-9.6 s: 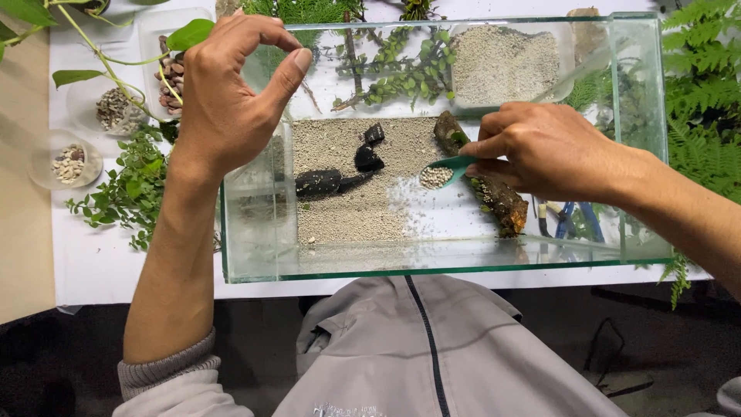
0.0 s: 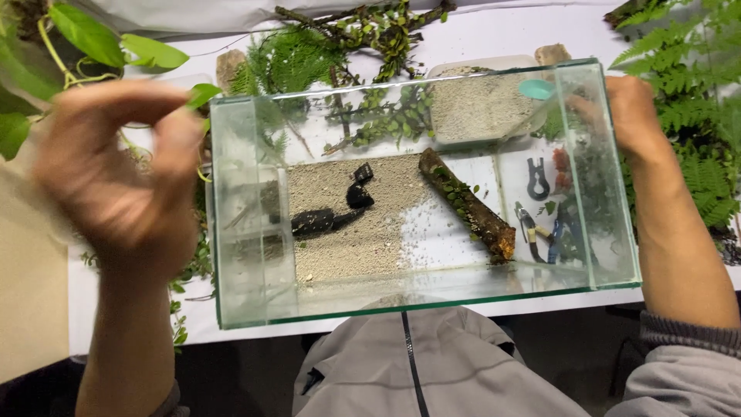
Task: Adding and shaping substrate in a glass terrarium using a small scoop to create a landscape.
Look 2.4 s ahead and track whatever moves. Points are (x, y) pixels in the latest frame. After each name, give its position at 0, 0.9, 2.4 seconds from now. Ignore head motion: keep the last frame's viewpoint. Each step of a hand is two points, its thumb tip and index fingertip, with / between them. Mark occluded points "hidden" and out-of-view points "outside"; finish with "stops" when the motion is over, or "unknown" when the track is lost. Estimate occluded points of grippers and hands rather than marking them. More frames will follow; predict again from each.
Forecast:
small teal scoop: (541, 90) (507, 110) hidden
left hand: (181, 117)/(164, 102) (290, 83)/(283, 83) (289, 80)/(279, 85)
right hand: (568, 97)/(574, 100) (517, 112)/(513, 104) outside

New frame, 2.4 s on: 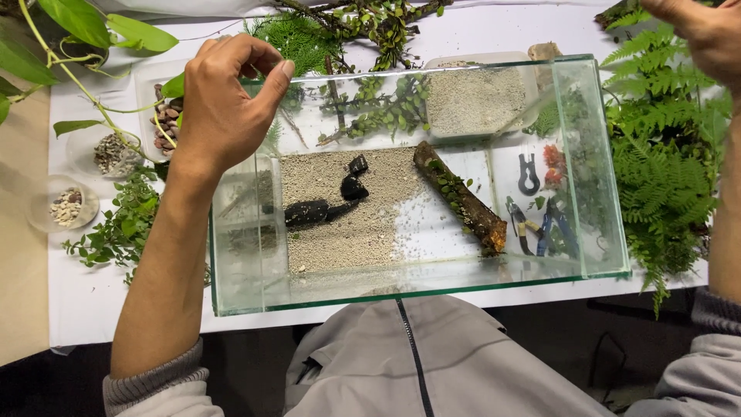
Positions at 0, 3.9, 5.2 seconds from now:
small teal scoop: hidden (417, 214) (406, 165)
right hand: outside (426, 199)/(424, 201) (419, 143)/(452, 162)

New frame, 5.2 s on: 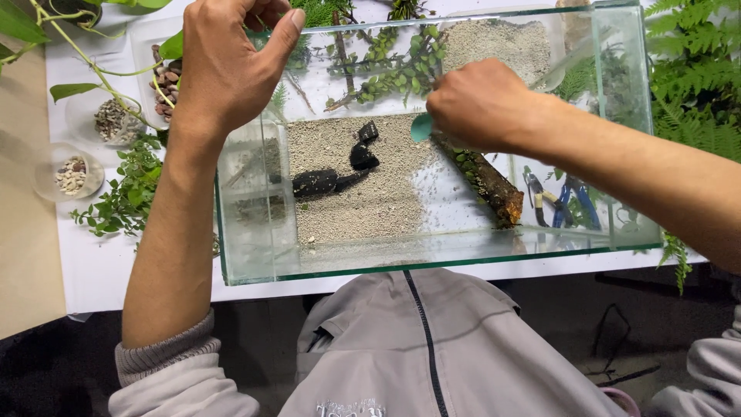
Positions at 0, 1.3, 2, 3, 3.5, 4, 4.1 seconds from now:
small teal scoop: (421, 126) hidden (544, 39) (524, 54) (535, 51) stops
right hand: (437, 102)/(472, 122) outside (559, 46)/(564, 34) (530, 59)/(536, 47) (541, 56)/(545, 50) stops

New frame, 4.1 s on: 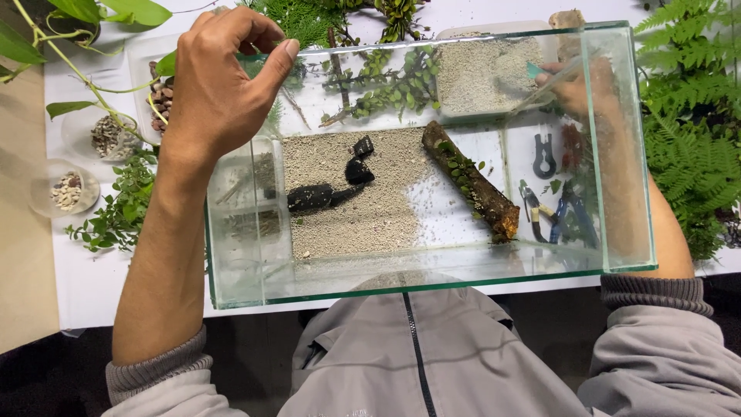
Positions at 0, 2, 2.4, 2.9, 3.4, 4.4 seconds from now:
small teal scoop: (530, 72) (560, 34) (452, 153) (432, 196) (446, 198) (430, 154)
right hand: (535, 77)/(540, 70) (585, 43)/(580, 21) (492, 150)/(463, 136) (449, 174)/(434, 176) (452, 176)/(444, 180) (439, 129)/(429, 138)

